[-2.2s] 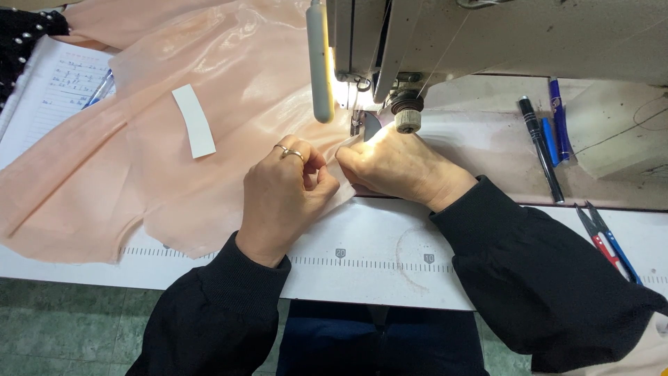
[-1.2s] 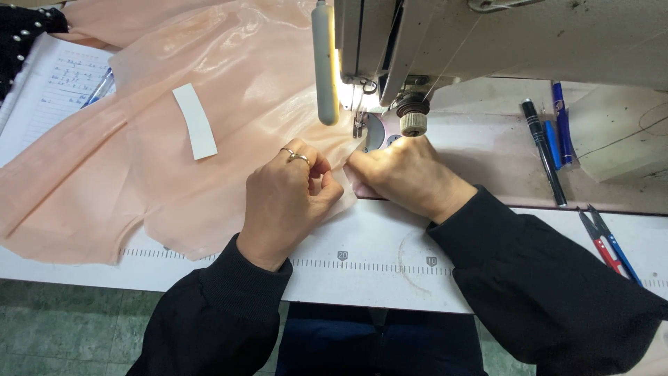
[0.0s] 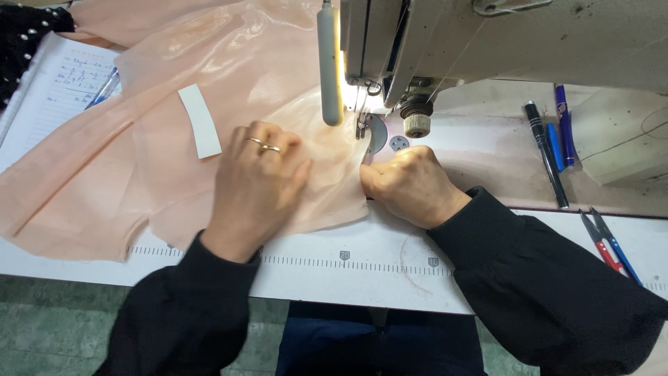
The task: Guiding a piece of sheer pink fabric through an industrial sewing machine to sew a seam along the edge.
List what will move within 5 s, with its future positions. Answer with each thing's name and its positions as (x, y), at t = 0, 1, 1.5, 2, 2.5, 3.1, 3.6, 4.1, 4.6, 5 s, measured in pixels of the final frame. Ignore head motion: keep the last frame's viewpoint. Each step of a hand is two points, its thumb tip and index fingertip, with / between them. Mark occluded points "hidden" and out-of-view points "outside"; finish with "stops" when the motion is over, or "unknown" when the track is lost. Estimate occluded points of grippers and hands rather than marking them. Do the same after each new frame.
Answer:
sheer pink fabric: (204, 131) (210, 117) (211, 118) (216, 114) stops
left hand: (305, 162)/(296, 147) (240, 138)/(234, 112) (217, 114)/(215, 117) (327, 163)/(333, 154) (330, 158)/(325, 162) (342, 165)/(338, 169) (340, 156)/(339, 157) (335, 158)/(342, 160) (348, 163)/(344, 168) (346, 168)/(352, 162)
right hand: (362, 174)/(369, 174) (360, 182)/(373, 181) (360, 180)/(374, 183) (365, 180)/(380, 186) (375, 181)/(380, 182) (374, 178)/(380, 183) (372, 177)/(364, 175) (377, 177)/(364, 171) stops

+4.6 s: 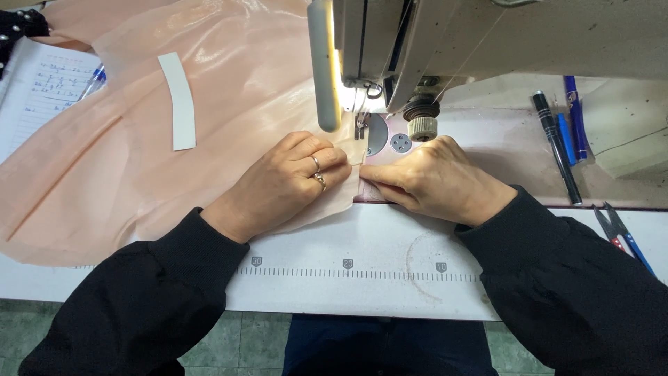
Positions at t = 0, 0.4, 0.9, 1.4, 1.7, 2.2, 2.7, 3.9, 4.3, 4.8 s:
left hand: (345, 167)/(341, 172) (342, 172)/(349, 164) (354, 195)/(340, 173) (351, 169)/(339, 173) (351, 164)/(341, 171) (349, 162)/(339, 170) (348, 166)/(329, 176) (342, 172)/(333, 180) stops
right hand: (381, 182)/(364, 174) (378, 182)/(366, 177) (378, 179)/(371, 176) (378, 172)/(372, 176) (377, 172)/(377, 177) (378, 173)/(368, 174) (379, 172)/(367, 171) (381, 172)/(369, 173) (386, 169)/(371, 164) (380, 170)/(368, 168)

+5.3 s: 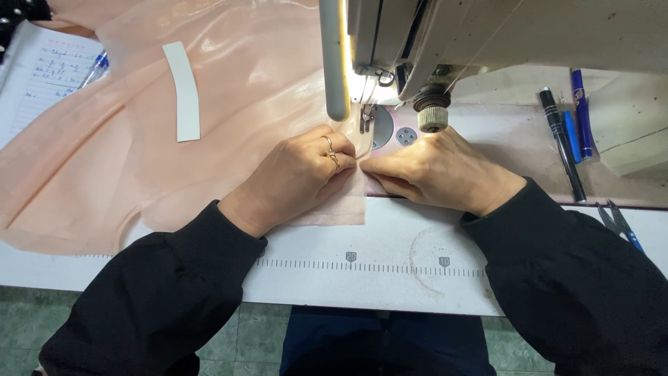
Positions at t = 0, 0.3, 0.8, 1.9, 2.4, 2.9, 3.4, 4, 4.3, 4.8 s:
left hand: (347, 165)/(340, 172) (348, 158)/(344, 166) (356, 169)/(353, 160) (341, 155)/(327, 166) (344, 159)/(331, 170) (351, 158)/(338, 167) (355, 158)/(341, 164) (347, 174)/(335, 175) (347, 166)/(334, 176) (348, 156)/(334, 170)

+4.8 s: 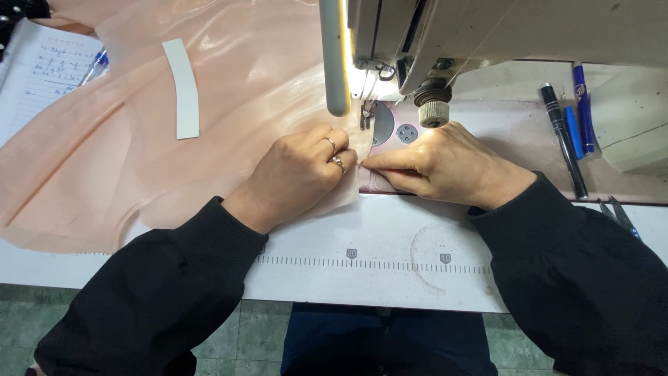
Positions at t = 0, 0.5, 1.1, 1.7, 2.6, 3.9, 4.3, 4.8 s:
left hand: (348, 152)/(334, 166) (341, 148)/(333, 158) (332, 145)/(323, 156) (332, 136)/(318, 157) (349, 159)/(337, 167) (361, 166)/(345, 166) (337, 148)/(325, 161) (346, 156)/(334, 166)

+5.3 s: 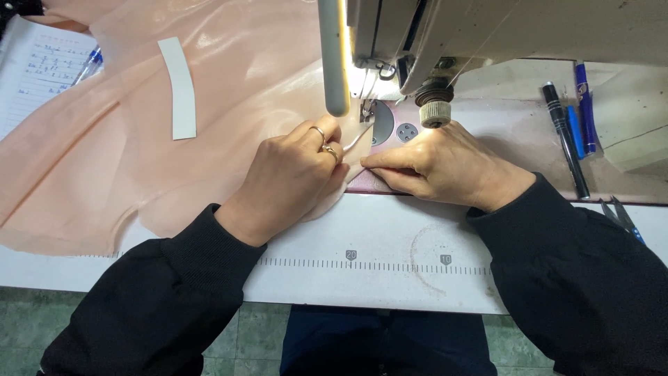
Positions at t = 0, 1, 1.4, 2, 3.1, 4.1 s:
left hand: (335, 159)/(321, 165) (340, 165)/(327, 179) (350, 166)/(338, 178) (352, 163)/(340, 173) (357, 167)/(342, 171) (354, 162)/(338, 173)
right hand: (381, 169)/(368, 168) (381, 168)/(368, 167) (383, 171)/(370, 169) (386, 170)/(369, 169) (386, 155)/(381, 155) (383, 139)/(373, 133)

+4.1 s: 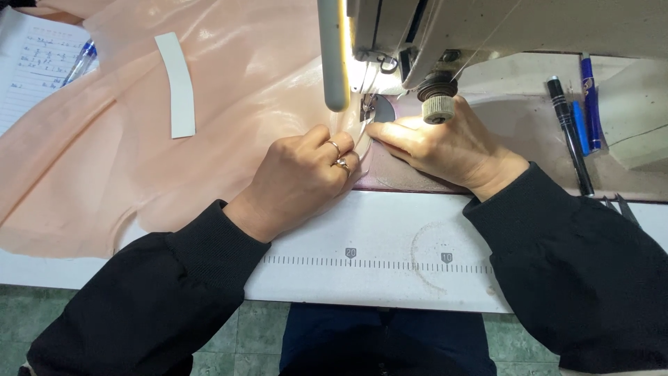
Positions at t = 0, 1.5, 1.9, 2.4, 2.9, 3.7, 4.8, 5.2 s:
left hand: (355, 159)/(339, 169) (368, 158)/(361, 148) (367, 161)/(363, 147) (362, 162)/(366, 144) (351, 139)/(340, 145) (337, 134)/(323, 152) (318, 110)/(318, 135) (352, 133)/(341, 145)
right hand: (385, 134)/(375, 128) (392, 137)/(388, 140) (400, 139)/(392, 142) (398, 151)/(379, 143) (396, 151)/(376, 142) (397, 150)/(379, 143) (398, 148)/(371, 138) (398, 149)/(374, 141)

